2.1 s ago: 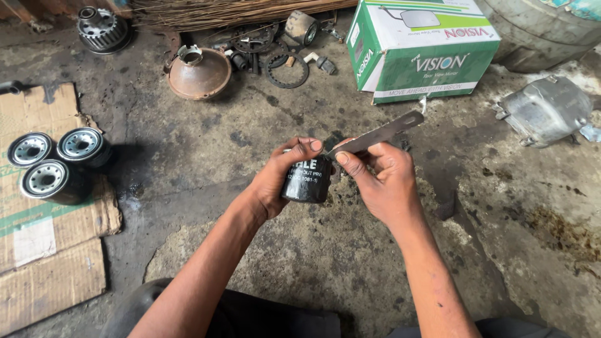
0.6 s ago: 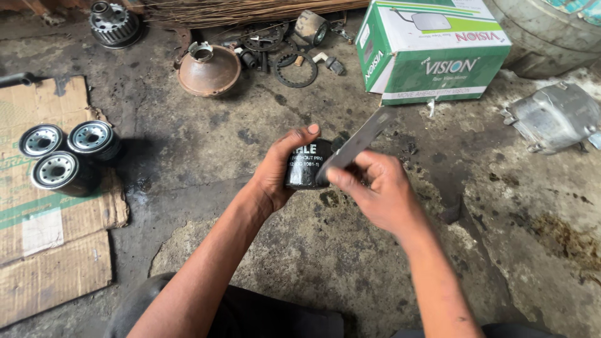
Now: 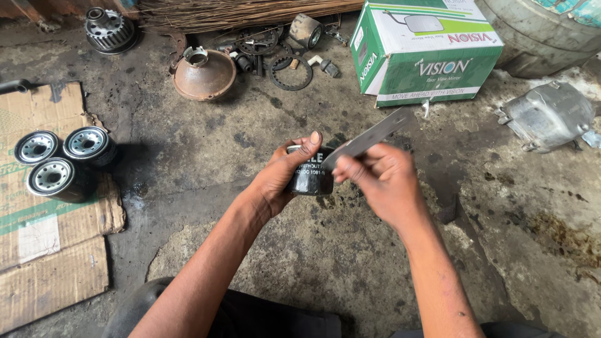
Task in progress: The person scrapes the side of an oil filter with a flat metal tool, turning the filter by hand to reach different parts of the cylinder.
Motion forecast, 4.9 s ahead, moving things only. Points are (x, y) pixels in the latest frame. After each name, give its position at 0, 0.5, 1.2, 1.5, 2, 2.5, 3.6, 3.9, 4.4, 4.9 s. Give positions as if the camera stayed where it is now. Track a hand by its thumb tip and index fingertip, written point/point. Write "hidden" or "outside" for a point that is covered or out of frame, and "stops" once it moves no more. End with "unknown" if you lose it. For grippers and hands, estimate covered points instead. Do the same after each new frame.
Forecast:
black oil filter with white lettering: (313, 172) (304, 163) (300, 160) (300, 159) (312, 167) (311, 175) (312, 177) (312, 175) (307, 173) (308, 171)
flat metal scraper blade: (367, 139) (361, 146) (359, 157) (355, 154) (387, 132) (362, 140) (380, 136) (375, 139) (343, 155) (342, 154)
left hand: (313, 139)/(311, 147) (293, 119)/(317, 146) (280, 123)/(291, 143) (280, 125)/(276, 146) (305, 126)/(317, 140) (312, 139)/(311, 142) (311, 142)/(323, 146) (307, 136)/(321, 144) (311, 134)/(314, 140) (309, 132)/(310, 139)
right hand: (343, 163)/(339, 157) (334, 166)/(332, 152) (328, 171)/(329, 167) (325, 169)/(326, 166) (355, 151)/(354, 151) (337, 160)/(339, 157) (349, 159)/(346, 151) (346, 161)/(343, 151) (326, 186)/(321, 175) (327, 185)/(322, 178)

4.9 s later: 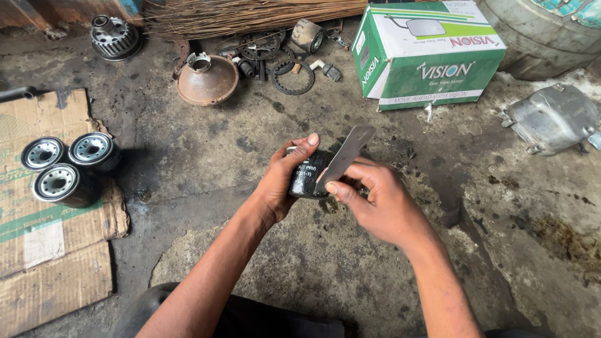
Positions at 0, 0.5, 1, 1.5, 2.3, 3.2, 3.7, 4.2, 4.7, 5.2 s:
black oil filter with white lettering: (310, 175) (310, 175) (305, 165) (284, 152) stops
flat metal scraper blade: (344, 158) (350, 146) (359, 147) (344, 172) (346, 178) (308, 213) (328, 194) (352, 187) (350, 177) (339, 182)
left hand: (311, 136)/(312, 143) (313, 139)/(313, 145) (298, 127)/(316, 146) (265, 113)/(290, 131) (268, 115)/(287, 131) (265, 115)/(282, 130) stops
right hand: (329, 189)/(324, 182) (330, 174)/(327, 169) (335, 177)/(330, 172) (335, 188)/(334, 184) (347, 183)/(347, 178) (324, 231)/(317, 226) (329, 194)/(329, 196) (354, 188)/(356, 185) (349, 185)/(348, 174) (347, 199)/(351, 174)

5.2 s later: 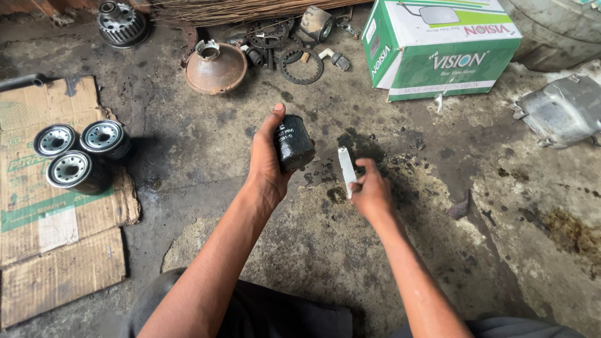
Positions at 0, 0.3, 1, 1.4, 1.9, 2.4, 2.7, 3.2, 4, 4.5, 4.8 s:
black oil filter with white lettering: (293, 143) (294, 143) (295, 146) (294, 139) (294, 144) (308, 151) (315, 158) (319, 161) (322, 164) stops
flat metal scraper blade: (347, 172) (344, 170) (345, 173) (352, 172) (352, 179) (387, 142) (387, 143) (378, 146) (385, 150) (383, 152) (385, 155)
left hand: (277, 106)/(295, 122) (279, 105)/(295, 122) (280, 109)/(296, 125) (276, 104)/(296, 119) (279, 107)/(296, 123) (300, 111)/(317, 130) (317, 122)/(317, 135) (311, 121)/(329, 140) (315, 126)/(324, 136) (316, 129)/(319, 137) (319, 129)/(319, 136)
right hand: (355, 188)/(359, 164) (353, 190)/(345, 156) (349, 178)/(352, 187) (368, 192)/(359, 175) (355, 182)/(361, 197) (386, 150)/(389, 149) (390, 149)/(392, 143) (356, 145)/(358, 140) (360, 147)/(356, 148) (359, 148)/(358, 152) (360, 149)/(361, 152)

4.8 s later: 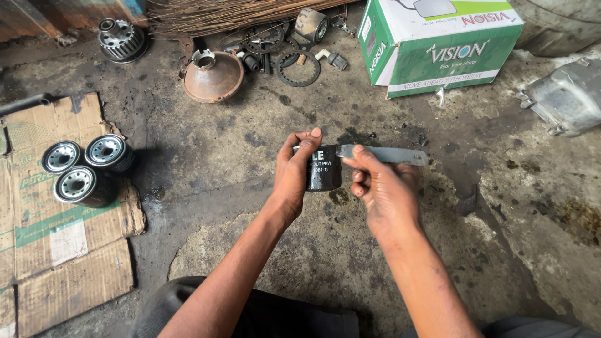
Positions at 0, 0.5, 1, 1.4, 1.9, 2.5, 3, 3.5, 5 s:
flat metal scraper blade: (382, 155) (375, 158) (371, 158) (390, 129) (373, 138) (374, 133) (373, 135) (370, 135) (364, 137)
left hand: (314, 132)/(316, 138) (317, 134)/(313, 141) (322, 133)/(319, 141) (309, 124)/(324, 135) (319, 130)/(332, 142) (329, 140)/(340, 152) (329, 142)/(338, 146) (332, 147)/(338, 149) (327, 145)/(316, 141)
right hand: (356, 150)/(357, 152) (356, 151)/(355, 154) (350, 152)/(351, 156) (364, 141)/(368, 135) (357, 154)/(354, 146) (352, 161)/(348, 153) (354, 160)/(348, 153) (350, 168)/(344, 159) (350, 162)/(347, 156)

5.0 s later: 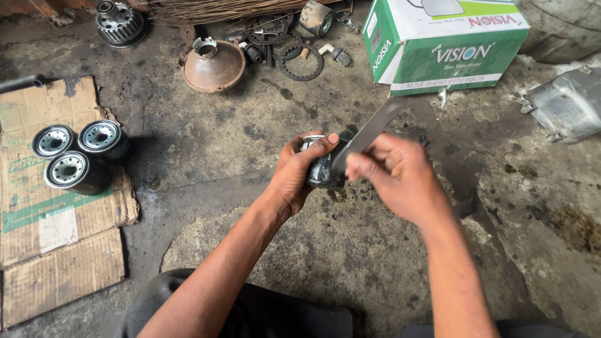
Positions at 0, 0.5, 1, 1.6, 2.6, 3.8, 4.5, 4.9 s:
flat metal scraper blade: (368, 134) (359, 141) (366, 129) (365, 129) (385, 130) (355, 134) (364, 129) (366, 123)
left hand: (330, 141)/(318, 137) (325, 134)/(318, 130) (324, 133)/(318, 131) (325, 133)/(320, 135) (314, 121)/(330, 137) (330, 142)/(334, 139) (331, 138)/(338, 139) (328, 133)/(334, 137)
right hand: (353, 159)/(350, 153) (350, 158)/(347, 155) (347, 163)/(342, 156) (347, 162)/(343, 156) (360, 145)/(359, 132) (347, 159)/(341, 152) (349, 160)/(342, 154) (340, 161)/(336, 159)

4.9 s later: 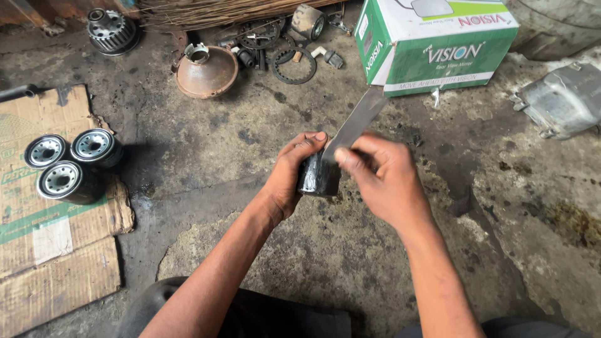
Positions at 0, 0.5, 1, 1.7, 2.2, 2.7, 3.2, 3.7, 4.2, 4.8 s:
flat metal scraper blade: (357, 125) (335, 146) (349, 149) (350, 141) (338, 147) (331, 135) (350, 132) (353, 130) (371, 125) (387, 133)
left hand: (320, 136)/(327, 139) (317, 141)/(324, 138) (323, 135)/(331, 143) (314, 130)/(320, 141) (312, 127)/(318, 138) (315, 139)/(316, 136) stops
right hand: (332, 164)/(329, 162) (332, 167)/(328, 159) (342, 168)/(344, 174) (341, 167)/(341, 168) (333, 173)/(335, 177) (324, 168)/(326, 168) (336, 159)/(336, 158) (333, 162)/(336, 163) (340, 156)/(341, 153) (349, 152)/(351, 146)

